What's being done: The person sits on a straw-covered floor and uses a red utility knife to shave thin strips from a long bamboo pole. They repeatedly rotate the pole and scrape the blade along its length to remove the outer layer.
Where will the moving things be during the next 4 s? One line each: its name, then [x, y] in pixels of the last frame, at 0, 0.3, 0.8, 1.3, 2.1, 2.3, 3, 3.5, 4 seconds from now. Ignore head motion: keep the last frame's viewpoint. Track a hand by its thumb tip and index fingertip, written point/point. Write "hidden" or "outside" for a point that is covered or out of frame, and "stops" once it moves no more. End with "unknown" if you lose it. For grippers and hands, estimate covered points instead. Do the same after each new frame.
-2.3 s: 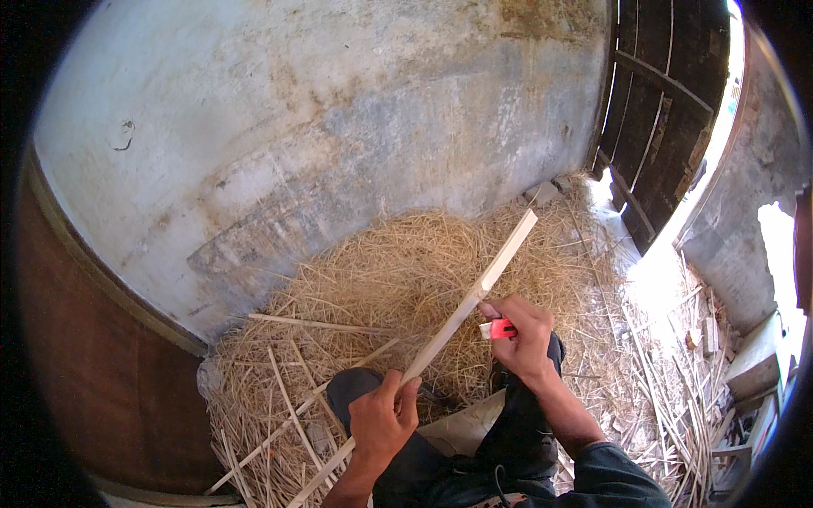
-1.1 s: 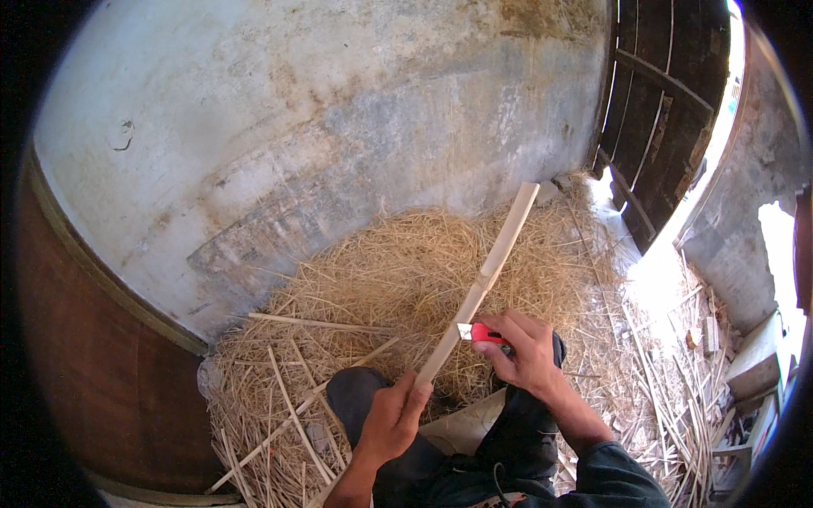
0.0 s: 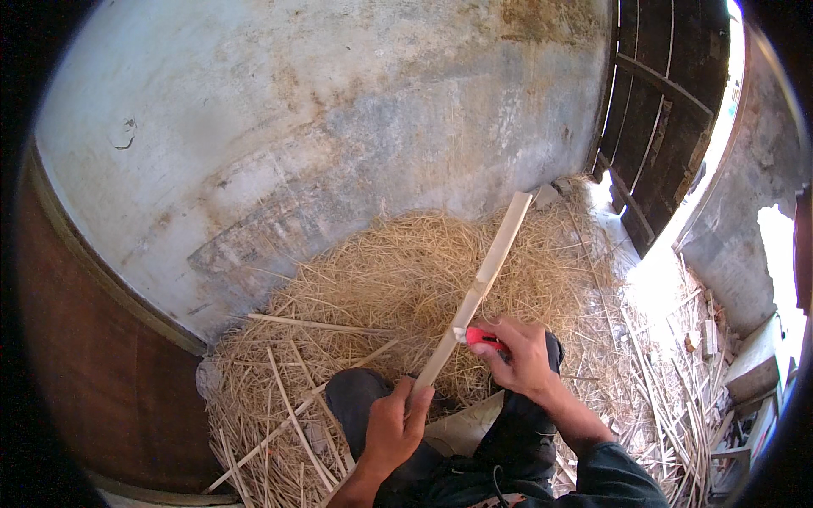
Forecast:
long split bamboo strip: [445, 347] [446, 350] [445, 358] [442, 352] [439, 358] [425, 348] [429, 354] [441, 353] [425, 341]
red utility knife: [485, 338] [488, 336] [504, 320] [498, 320] [501, 332] [515, 341] [507, 309] [504, 315] [522, 305]
left hand: [428, 388]/[423, 394] [431, 391]/[418, 396] [431, 399]/[417, 406] [425, 399]/[414, 407] [409, 399]/[394, 407] [406, 393]/[394, 401] [414, 390]/[402, 395] [424, 394]/[417, 408] [411, 386]/[402, 390]
right hand: [472, 347]/[478, 327] [475, 346]/[484, 329] [489, 326]/[501, 305] [486, 327]/[496, 305] [505, 333]/[485, 338] [509, 357]/[489, 346] [482, 312]/[484, 309] [492, 305]/[486, 315] [490, 306]/[484, 292]

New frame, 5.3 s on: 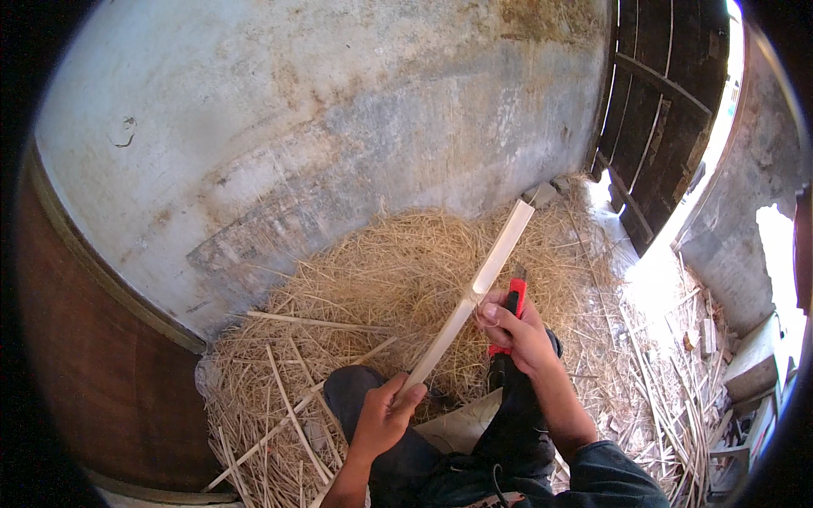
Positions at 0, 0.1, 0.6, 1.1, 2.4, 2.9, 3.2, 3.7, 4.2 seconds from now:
long split bamboo strip: [436, 351] [431, 347] [445, 351] [453, 345] [465, 354] [449, 355] [450, 357] [444, 385] [452, 365]
red utility knife: [511, 310] [516, 309] [530, 310] [521, 324] [542, 323] [498, 346] [487, 353] [578, 264] [481, 358]
left hand: [421, 385]/[421, 391] [417, 384]/[418, 383] [431, 389]/[427, 379] [454, 355]/[459, 360] [459, 371]/[457, 356] [445, 374]/[431, 380] [444, 379]/[430, 387] [430, 409]/[423, 419] [441, 383]/[440, 392]
right hand: [487, 307]/[479, 305] [493, 310]/[487, 306] [486, 315]/[489, 302] [480, 332]/[481, 323] [497, 330]/[491, 298] [484, 360]/[491, 335] [475, 365]/[481, 341] [564, 267]/[562, 256] [470, 368]/[477, 351]

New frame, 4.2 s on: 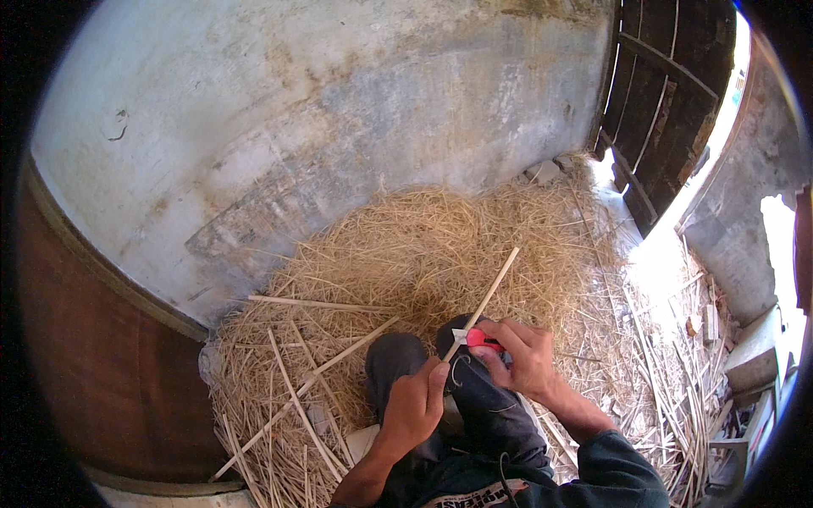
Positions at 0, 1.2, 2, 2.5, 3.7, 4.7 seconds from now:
long split bamboo strip: [455, 347] [452, 350] [447, 346] [447, 342] [464, 401] [461, 392]
red utility knife: [484, 340] [504, 313] [491, 339] [488, 339] [590, 235] [592, 232]
left hand: [443, 366]/[442, 375] [439, 372]/[438, 381] [443, 367]/[434, 372] [447, 367]/[430, 377] [455, 418]/[442, 419] [442, 409]/[434, 415]
right hand: [473, 351]/[480, 332] [489, 322]/[496, 305] [477, 348]/[484, 329] [476, 349]/[481, 330] [589, 234]/[586, 233] [589, 230]/[586, 225]

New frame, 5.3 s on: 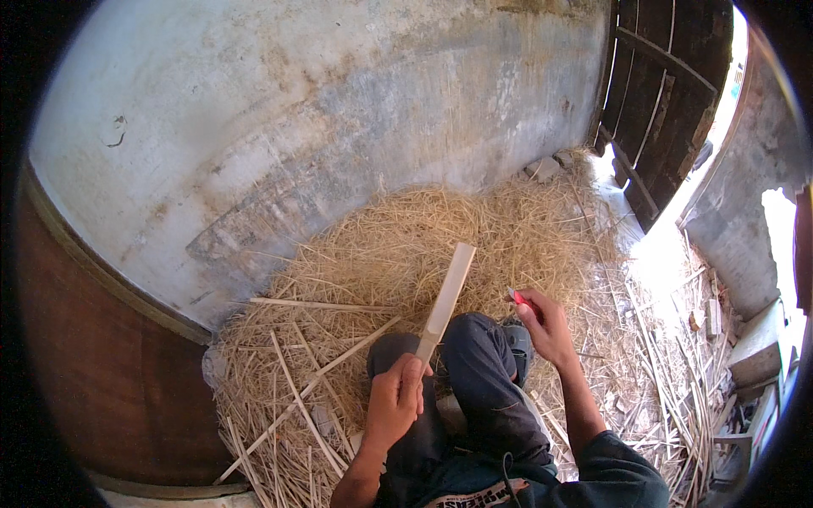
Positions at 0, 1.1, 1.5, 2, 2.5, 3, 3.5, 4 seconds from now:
long split bamboo strip: [427, 345] [443, 382] [438, 349] [446, 351] [439, 375] [447, 350] [438, 365] [444, 349]
red utility knife: [523, 302] [581, 239] [491, 344] [486, 341] [589, 243] [480, 345] [542, 284] [476, 341]
left hand: [416, 361]/[428, 379] [423, 390]/[423, 405] [420, 363]/[424, 384] [437, 372]/[428, 380] [429, 394]/[424, 405] [439, 371]/[433, 380] [433, 386]/[427, 395] [435, 370]/[428, 380]
right hand: [513, 311]/[516, 300] [561, 253]/[564, 244] [475, 351]/[480, 332] [470, 352]/[478, 332] [575, 248]/[575, 239] [467, 354]/[473, 336] [530, 287]/[530, 280] [466, 349]/[471, 331]

